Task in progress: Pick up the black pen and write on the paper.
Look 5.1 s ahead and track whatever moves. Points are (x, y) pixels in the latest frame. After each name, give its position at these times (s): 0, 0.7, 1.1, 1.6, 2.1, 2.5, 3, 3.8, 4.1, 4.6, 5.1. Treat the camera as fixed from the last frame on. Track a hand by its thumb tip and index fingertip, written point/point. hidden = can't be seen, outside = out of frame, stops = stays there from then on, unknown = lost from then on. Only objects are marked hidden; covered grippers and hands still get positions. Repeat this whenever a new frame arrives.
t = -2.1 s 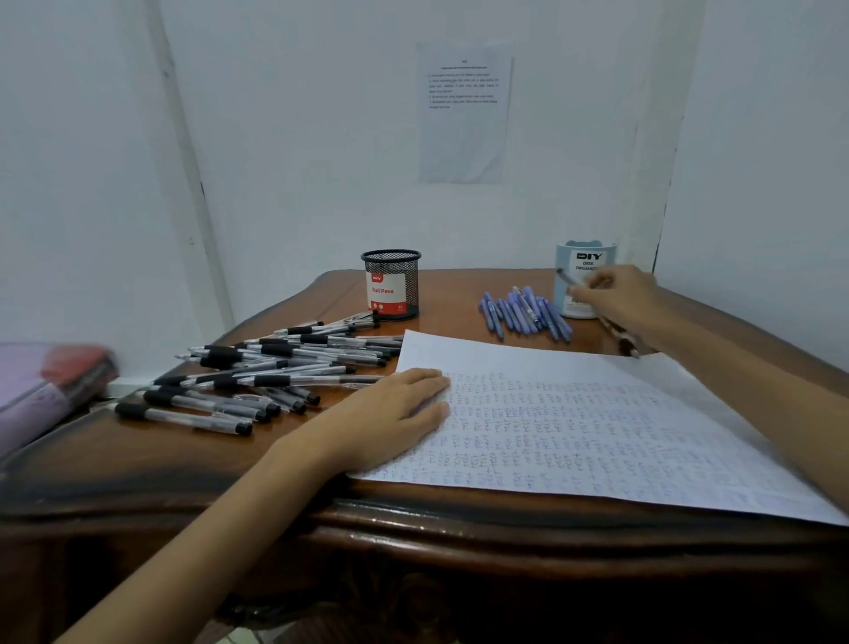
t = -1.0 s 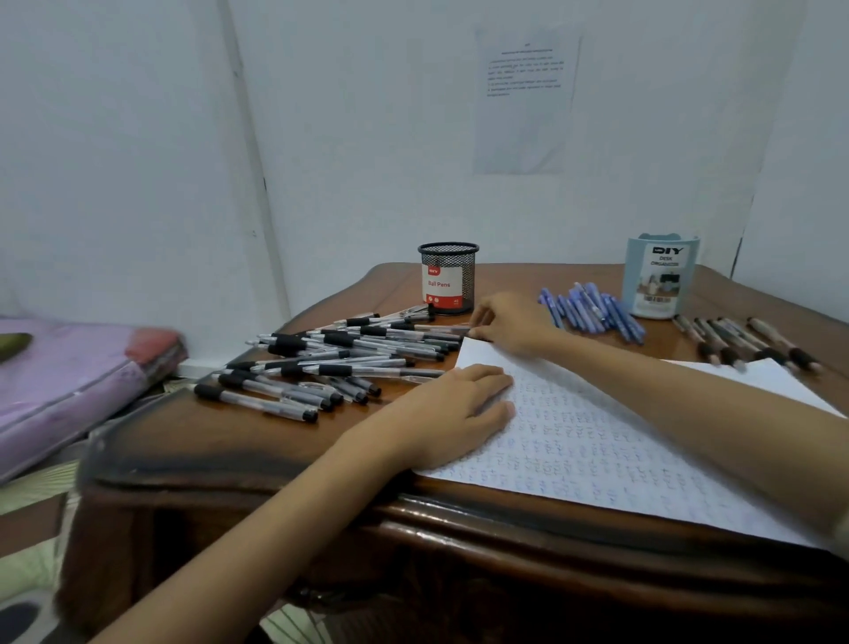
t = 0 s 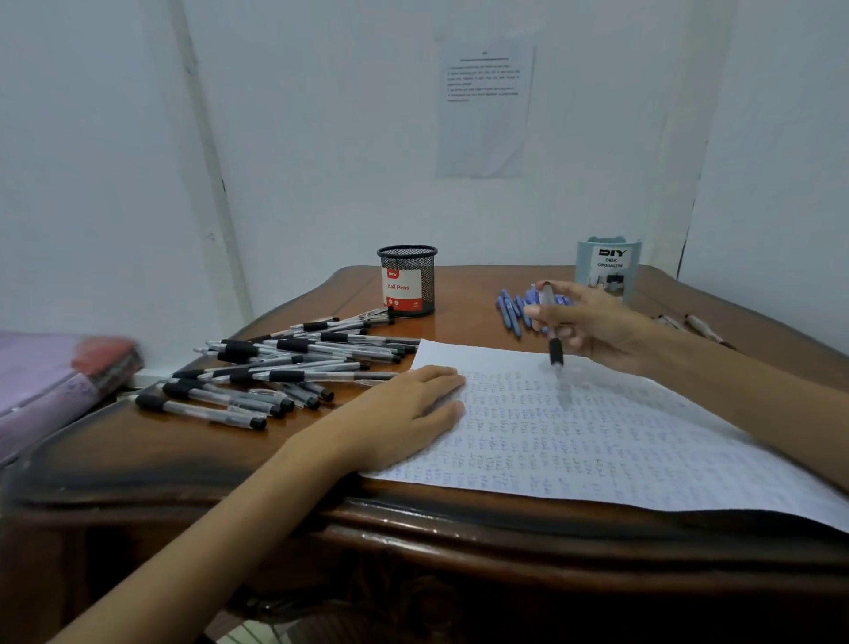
black grip pen: (552, 329) (543, 338) (531, 324) (557, 315) (540, 315) (545, 312) (546, 313) (544, 310) (552, 305) (545, 329) (616, 316)
sheet of paper with handwriting: (584, 429) (584, 429) (577, 427) (566, 432) stops
left hand: (467, 401)/(473, 369) (469, 398)/(475, 368) (448, 385)/(460, 376) (469, 396)/(484, 367) stops
right hand: (525, 311)/(523, 292) (529, 331)/(536, 316) (520, 305)/(489, 327) (486, 326)/(519, 344) (484, 336)/(519, 350) (490, 329)/(523, 347) (492, 328)/(526, 346) (491, 325)/(522, 344) (516, 295)/(517, 325) (524, 303)/(512, 324) (598, 310)/(609, 302)

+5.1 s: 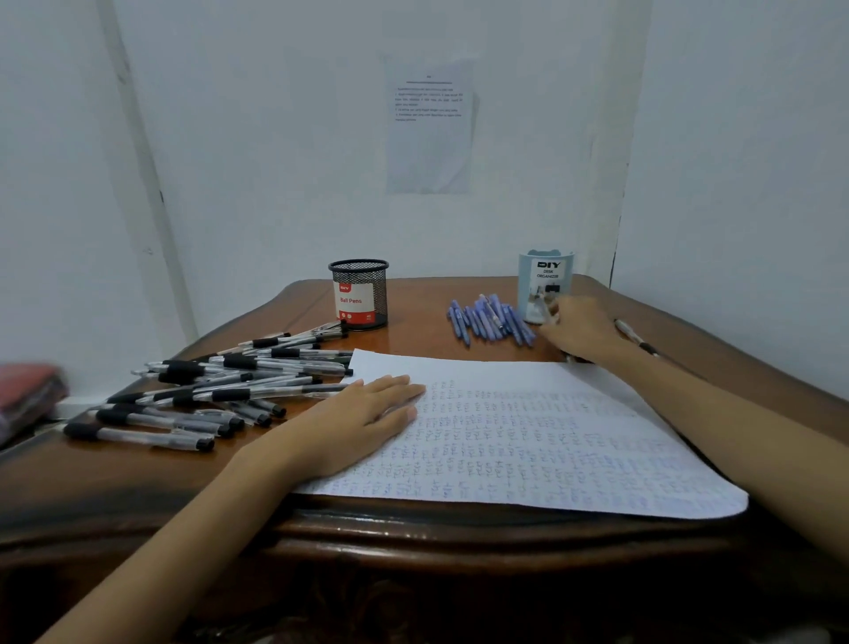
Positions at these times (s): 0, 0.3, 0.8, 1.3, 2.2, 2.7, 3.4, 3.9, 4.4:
black grip pen: (553, 323) hidden hidden hidden (552, 344) stops
black grip pen: hidden hidden hidden (322, 350) (493, 363) (482, 364) (477, 327) (467, 331) (469, 328)
sheet of paper with handwriting: (507, 433) (507, 433) (507, 433) (507, 433) (466, 433) stops
left hand: (420, 406)/(435, 378) (419, 405)/(434, 377) (410, 403)/(418, 380) (394, 404)/(399, 381) (382, 396)/(400, 381) (410, 404)/(407, 373) stops
right hand: (537, 318)/(548, 310) (540, 327)/(548, 305) (355, 332)/(335, 310) (341, 340)/(342, 336) (451, 324)/(450, 332) (439, 338)/(444, 342) (415, 335)/(434, 345) (415, 345)/(451, 351) (429, 349)/(452, 350)

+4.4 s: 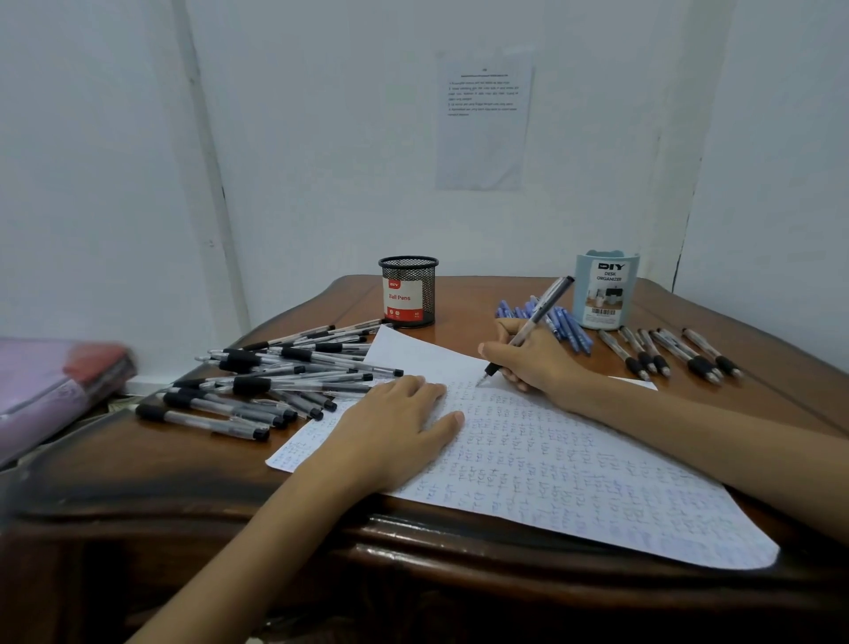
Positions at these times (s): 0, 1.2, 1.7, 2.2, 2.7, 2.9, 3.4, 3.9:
black grip pen: (525, 331) (530, 328) (529, 328) (529, 327) (549, 326) (526, 341) (554, 330) hidden
right hand: (481, 350)/(506, 353) (488, 345)/(512, 351) (488, 349)/(512, 352) (483, 343)/(507, 351) (530, 293)/(516, 317) (495, 315)/(489, 342) (523, 320)/(531, 331) (605, 322)/(617, 309)

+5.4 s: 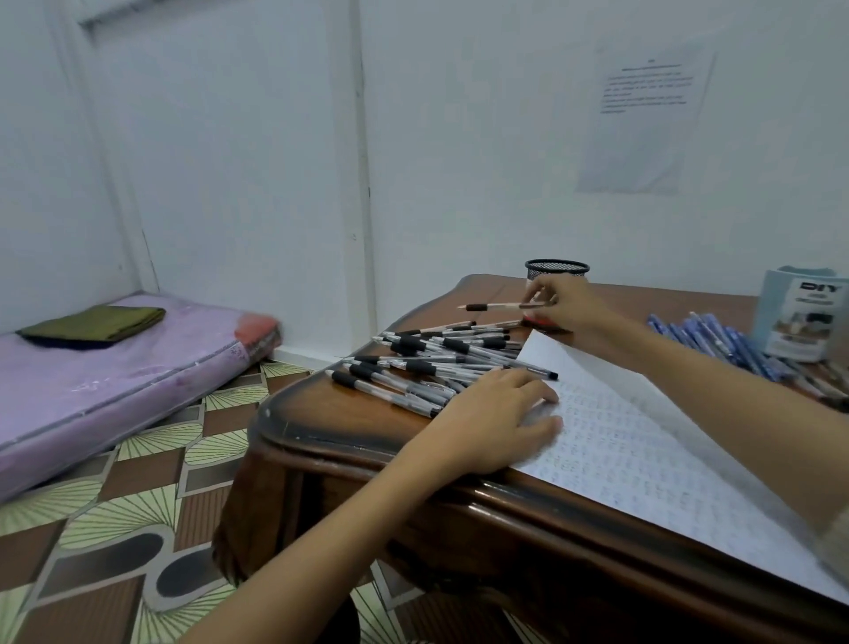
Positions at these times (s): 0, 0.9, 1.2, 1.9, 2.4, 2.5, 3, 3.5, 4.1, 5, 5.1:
black grip pen: (507, 305) (684, 381) (692, 386) (723, 382) (698, 366) (724, 349) (745, 350) (717, 350) (699, 343) (705, 339) (703, 337)
sheet of paper with handwriting: (637, 451) (691, 460) (718, 490) (728, 488) (719, 470) stops
left hand: (562, 413)/(561, 388) (628, 407)/(610, 382) (636, 416)/(624, 387) (640, 416)/(625, 385) (604, 375)/(598, 385) (601, 376)/(596, 383) (614, 386)/(619, 375) (614, 401)/(609, 383) (626, 408)/(614, 373) stops
right hand: (526, 308)/(523, 301) (669, 343)/(661, 320) (670, 346)/(660, 332) (682, 334)/(673, 326) (664, 345)/(663, 336) (684, 341)/(707, 338) (653, 363)/(671, 369) (641, 354)/(675, 378) (642, 368)/(675, 377) (648, 363)/(679, 372) (649, 362)/(682, 371)

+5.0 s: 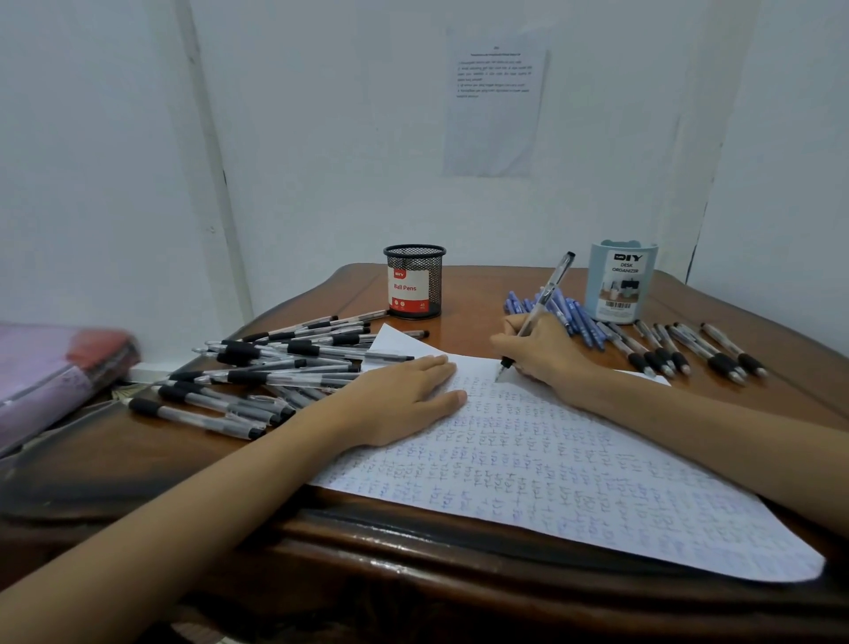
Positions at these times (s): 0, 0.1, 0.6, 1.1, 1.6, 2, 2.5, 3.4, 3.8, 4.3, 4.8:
black grip pen: (536, 313) (534, 312) (538, 310) (553, 343) (539, 348) (559, 305) (542, 327) (625, 301) hidden hidden hidden
black grip pen: hidden hidden hidden hidden hidden hidden hidden hidden hidden (343, 329) (461, 261)
left hand: (468, 393)/(463, 357) (467, 391)/(462, 357) (468, 391)/(463, 357) (467, 391)/(464, 357) (468, 391)/(464, 357) (468, 391)/(464, 356) (468, 391)/(465, 356) (467, 389)/(464, 356) (415, 345)/(415, 321) (386, 386)/(383, 343) (400, 380)/(420, 327)
right hand: (494, 342)/(516, 348) (494, 340)/(517, 347) (473, 326)/(511, 342) (520, 289)/(504, 296) (494, 293)/(479, 299) (524, 279)/(517, 297) (502, 302)/(479, 322) (590, 287)/(589, 285) (386, 296)/(374, 288) (369, 324)/(365, 323) (478, 206)/(474, 217)

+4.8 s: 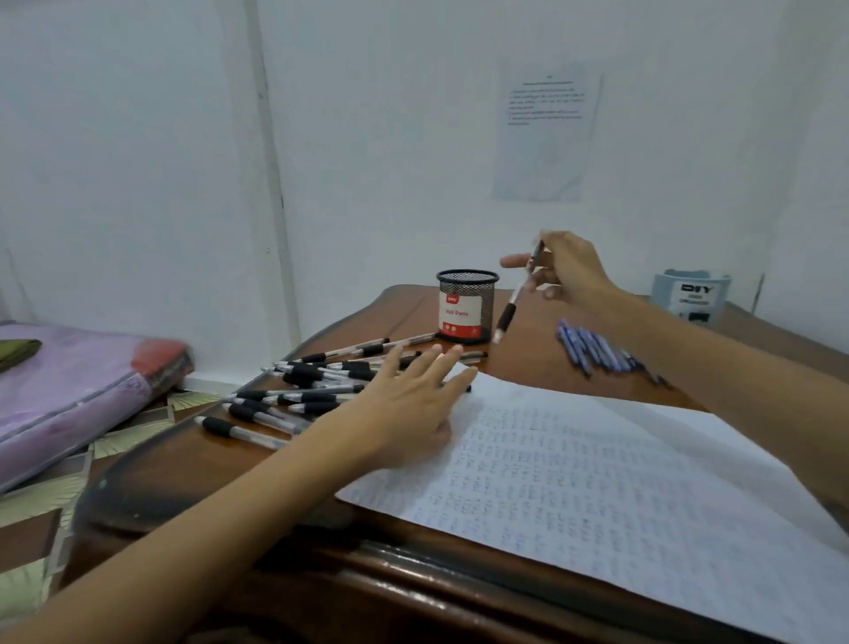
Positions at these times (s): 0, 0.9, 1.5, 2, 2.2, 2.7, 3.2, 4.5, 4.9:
black grip pen: (519, 289) (642, 381) (647, 389) (657, 324) (648, 327) (625, 367) (602, 337) (618, 350) (620, 348)
left hand: (459, 410)/(479, 357) (530, 418)/(532, 390) stops
right hand: (538, 235)/(535, 246) (623, 340)/(611, 331) (629, 335)/(625, 324) (642, 318)/(670, 316) (635, 310)/(610, 322) (563, 392)/(558, 386) (567, 393)/(568, 394) (563, 391)/(583, 400) (562, 386)/(579, 398)

